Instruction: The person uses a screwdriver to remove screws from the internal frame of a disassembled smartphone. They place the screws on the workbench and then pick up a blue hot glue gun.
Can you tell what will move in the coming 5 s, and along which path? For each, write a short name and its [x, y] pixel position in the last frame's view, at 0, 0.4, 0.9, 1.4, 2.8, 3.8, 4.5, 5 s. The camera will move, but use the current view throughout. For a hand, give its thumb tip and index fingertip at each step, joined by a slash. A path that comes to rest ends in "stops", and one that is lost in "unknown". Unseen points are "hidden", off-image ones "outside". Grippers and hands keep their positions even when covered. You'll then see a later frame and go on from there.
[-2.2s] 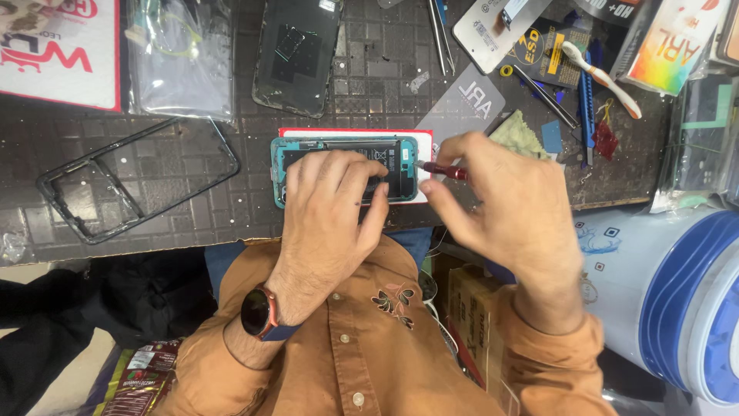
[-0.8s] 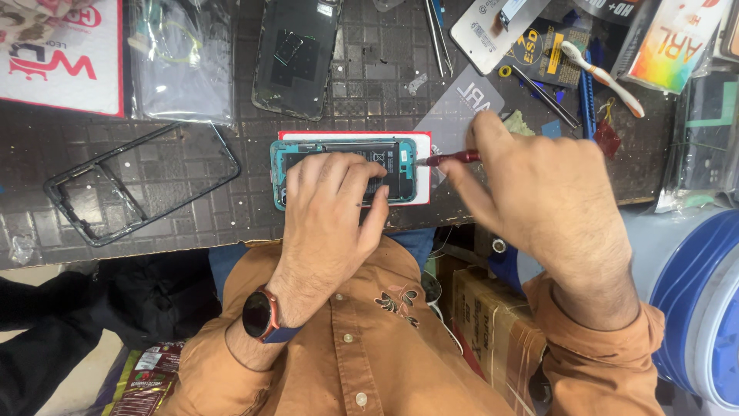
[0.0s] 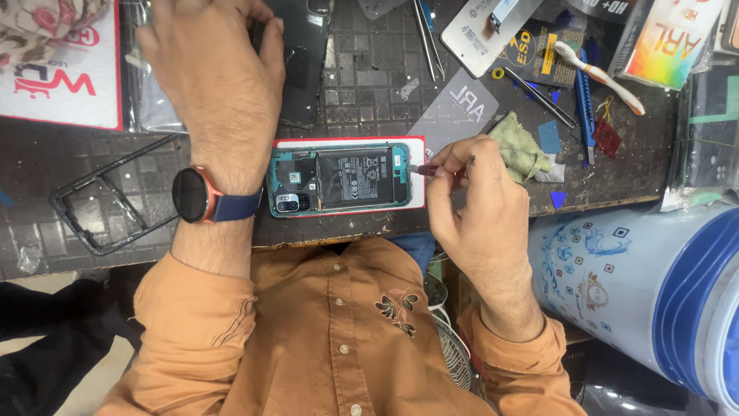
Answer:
red precision screwdriver: [443, 172] [441, 172] [453, 170] [462, 160] [463, 261] [459, 262] [452, 262] [458, 257]
left hand: [269, 29]/[259, 23] [268, 46]/[261, 40] [258, 21]/[248, 32] [216, 67]/[242, 102] [334, 200]/[365, 221] [334, 209]/[354, 227] [332, 213]/[352, 224] [331, 208]/[350, 222]
right hand: [444, 168]/[454, 161] [442, 170]/[454, 162] [433, 170]/[462, 151] [434, 170]/[485, 131] [415, 249]/[575, 257] [404, 246]/[565, 266] [392, 243]/[546, 272] [400, 235]/[561, 258]

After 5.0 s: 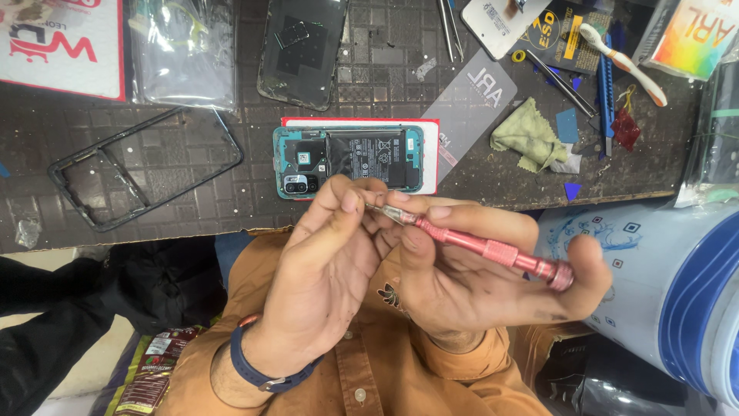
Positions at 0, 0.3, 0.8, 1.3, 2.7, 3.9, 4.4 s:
red precision screwdriver: [473, 244] [470, 183] [332, 108] [324, 111] hidden hidden [358, 137]
left hand: [341, 190]/[360, 205] [274, 195]/[320, 180] [341, 187]/[276, 146] [344, 186]/[283, 145] [336, 178]/[275, 144] [334, 176]/[273, 141] [331, 186]/[268, 147]
right hand: [413, 221]/[583, 248] [426, 184]/[578, 159] [309, 134]/[357, 62] [303, 133]/[333, 63] [271, 119]/[300, 77] [269, 118]/[295, 75] [333, 144]/[367, 103]

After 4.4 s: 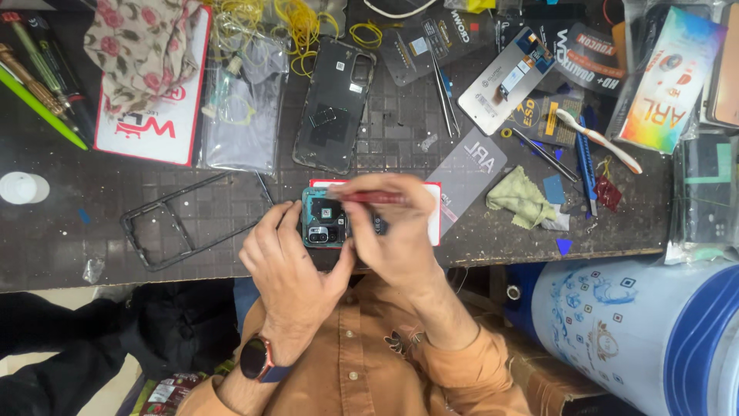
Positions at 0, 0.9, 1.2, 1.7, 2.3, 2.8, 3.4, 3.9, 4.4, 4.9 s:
red precision screwdriver: [372, 198] [446, 216] [448, 213] [461, 207] [464, 256] [458, 258] [449, 274] [448, 268] [428, 204] [382, 175]
left hand: [347, 238]/[294, 203] [336, 110]/[327, 105] [334, 91]/[317, 87] [302, 78]/[303, 88] [358, 218]/[370, 247] [364, 219]/[377, 247] [367, 220]/[374, 243] [362, 220]/[377, 240] [328, 236]/[302, 209] [356, 241]/[303, 197]
right hand: [350, 203]/[380, 171] [426, 208]/[476, 214] [428, 205]/[479, 210] [436, 202]/[509, 195] [419, 244]/[564, 251] [405, 247]/[533, 246] [397, 256]/[512, 279] [394, 257]/[520, 265] [389, 209]/[483, 184] [361, 192]/[412, 147]

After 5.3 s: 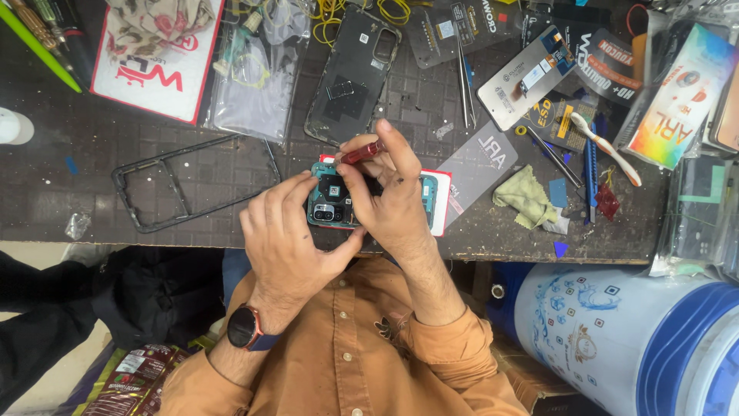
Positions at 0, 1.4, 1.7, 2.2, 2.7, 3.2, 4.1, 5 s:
red precision screwdriver: [361, 153] [337, 155] hidden hidden hidden [423, 143] [369, 73] [385, 77]
right hand: [343, 168]/[386, 122] [337, 152]/[356, 126] [323, 159]/[358, 131] [332, 159]/[341, 131] [321, 164]/[357, 139] [403, 137]/[426, 115] [357, 81]/[378, 77] [365, 81]/[389, 77]

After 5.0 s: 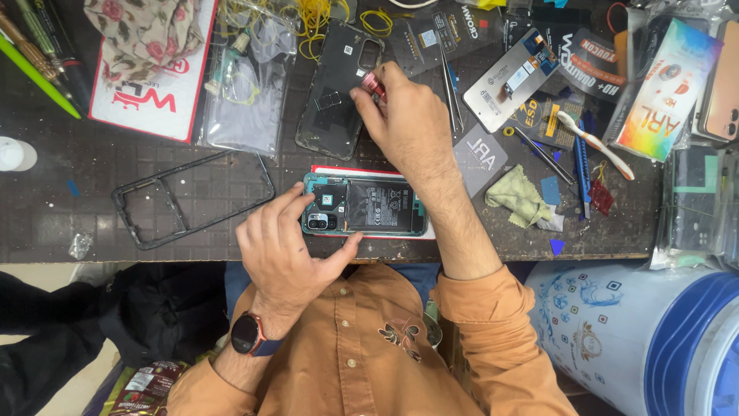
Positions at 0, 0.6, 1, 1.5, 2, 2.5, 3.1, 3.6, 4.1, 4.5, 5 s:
red precision screwdriver: [374, 87] [392, 115] [387, 137] [375, 157] [380, 166] [377, 166] [428, 127] [402, 154] [406, 153] [406, 150] [389, 156]
left hand: [356, 231]/[306, 196] [334, 220]/[300, 190] [346, 160]/[335, 133] [346, 171]/[340, 154] [344, 176]/[343, 166] [343, 175]/[339, 169] [343, 172]/[331, 171] [338, 175]/[325, 171] [341, 175]/[327, 172] [344, 176]/[331, 168] [288, 169]/[292, 171]
right hand: [354, 92]/[378, 86] [368, 118]/[389, 119] [360, 138]/[368, 126] [350, 159]/[357, 151] [352, 170]/[354, 164] [354, 170]/[351, 163] [418, 126]/[418, 105] [375, 159]/[450, 114] [376, 158]/[456, 112] [375, 156]/[458, 109] [362, 171]/[437, 114]

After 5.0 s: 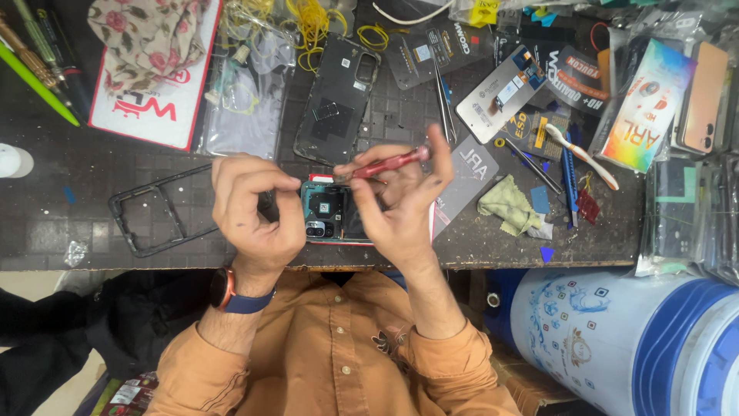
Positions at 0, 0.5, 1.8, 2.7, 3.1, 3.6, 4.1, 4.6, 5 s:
red precision screwdriver: [383, 165] [344, 176] hidden hidden hidden [394, 121] [370, 98] [350, 92] [389, 195]
left hand: [285, 178]/[289, 180] [283, 175]/[286, 179] [349, 232]/[294, 206] [350, 235]/[294, 208] [348, 237]/[293, 209] [351, 238]/[292, 209] [354, 237]/[293, 209] [352, 237]/[292, 208] [317, 274]/[286, 254]
right hand: [357, 180]/[430, 126] [329, 195]/[367, 143] [314, 182]/[340, 162] [309, 191]/[337, 164] [322, 200]/[317, 179] [372, 148]/[377, 109] [357, 107]/[373, 106] [352, 100]/[366, 98] [370, 202]/[380, 196]

